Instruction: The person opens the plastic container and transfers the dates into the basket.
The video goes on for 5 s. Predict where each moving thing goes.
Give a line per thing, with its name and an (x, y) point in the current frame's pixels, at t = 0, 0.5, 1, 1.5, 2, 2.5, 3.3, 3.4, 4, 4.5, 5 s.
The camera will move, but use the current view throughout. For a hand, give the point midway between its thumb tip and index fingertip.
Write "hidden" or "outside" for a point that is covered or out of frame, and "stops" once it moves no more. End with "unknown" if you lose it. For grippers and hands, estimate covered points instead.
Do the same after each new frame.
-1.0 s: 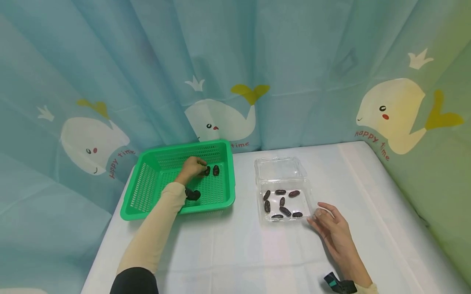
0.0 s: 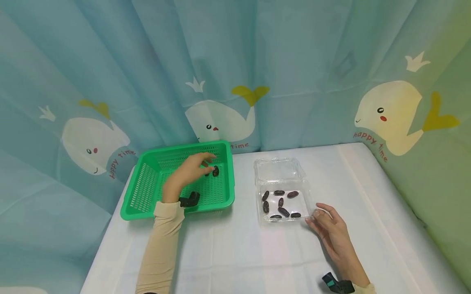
dark brown date: (280, 203) (280, 203) (280, 203) hidden hidden hidden (281, 205) (281, 205) (281, 205) (283, 200) (267, 187)
left hand: (215, 164) (242, 176) (271, 196) (292, 212) (294, 214) (295, 215) (287, 208) (286, 208) (283, 209) (284, 202) (269, 189)

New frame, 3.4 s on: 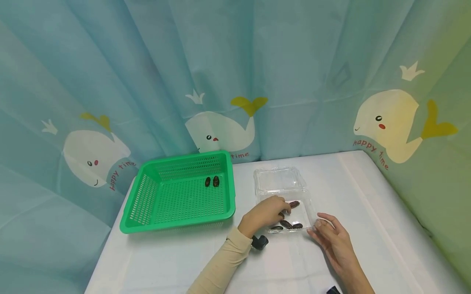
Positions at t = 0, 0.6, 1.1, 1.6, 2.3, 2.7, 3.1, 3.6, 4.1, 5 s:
dark brown date: (282, 214) (282, 214) (283, 210) (268, 197) (225, 176) (212, 173) (203, 176) (201, 180) stops
left hand: (287, 217) (285, 219) (285, 212) (270, 199) (226, 172) (210, 170) (203, 172) (201, 177) (202, 177) (204, 169)

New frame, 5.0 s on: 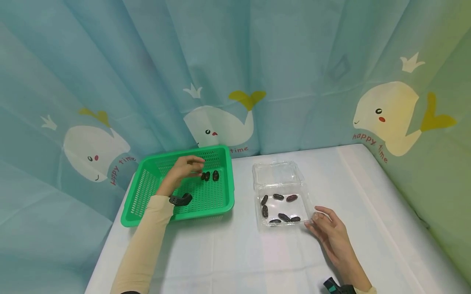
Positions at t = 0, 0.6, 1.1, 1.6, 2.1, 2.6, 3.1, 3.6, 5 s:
dark brown date: (284, 217) (284, 217) (284, 217) (284, 217) (284, 217) (284, 217) (286, 219) (289, 216) (277, 190)
left hand: (203, 164) (221, 166) (245, 177) (265, 189) (282, 203) (290, 214) (291, 220) (293, 220) (281, 187)

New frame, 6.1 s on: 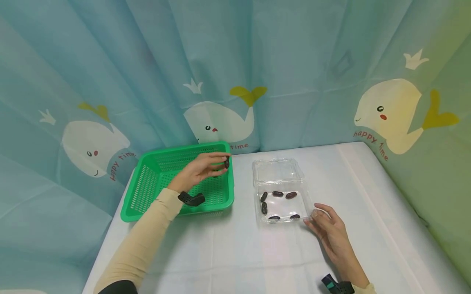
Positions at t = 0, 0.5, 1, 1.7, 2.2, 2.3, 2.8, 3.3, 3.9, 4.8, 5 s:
dark brown date: (227, 163) (210, 163) (213, 177) (215, 184) stops
left hand: (225, 158) (210, 157) (213, 172) (216, 179) (217, 182) (217, 182) (218, 173) (229, 172) (252, 186) (288, 206) (294, 212)

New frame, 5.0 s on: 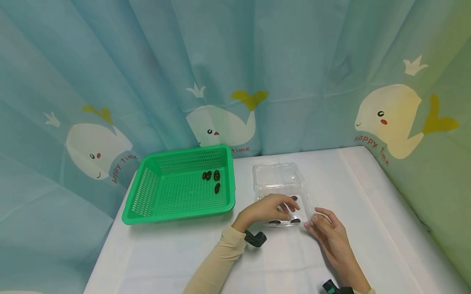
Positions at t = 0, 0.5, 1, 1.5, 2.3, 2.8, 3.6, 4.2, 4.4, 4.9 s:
dark brown date: (295, 220) (295, 220) (296, 220) (295, 219) (293, 214) (280, 207) (223, 184) (205, 179) (205, 180) (206, 186)
left hand: (295, 215) (299, 220) (299, 222) (297, 223) (296, 219) (283, 209) (222, 182) (202, 176) (202, 178) (207, 185)

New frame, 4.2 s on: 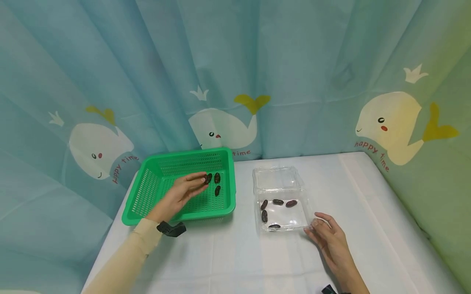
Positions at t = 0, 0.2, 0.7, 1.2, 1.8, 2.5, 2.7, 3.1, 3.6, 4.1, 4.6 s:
dark brown date: (205, 180) (205, 182) (206, 187) (209, 190) stops
left hand: (202, 178) (202, 179) (208, 187) (211, 188) (211, 190) (210, 178) (211, 170) (227, 166) (257, 187) (281, 211) (289, 225)

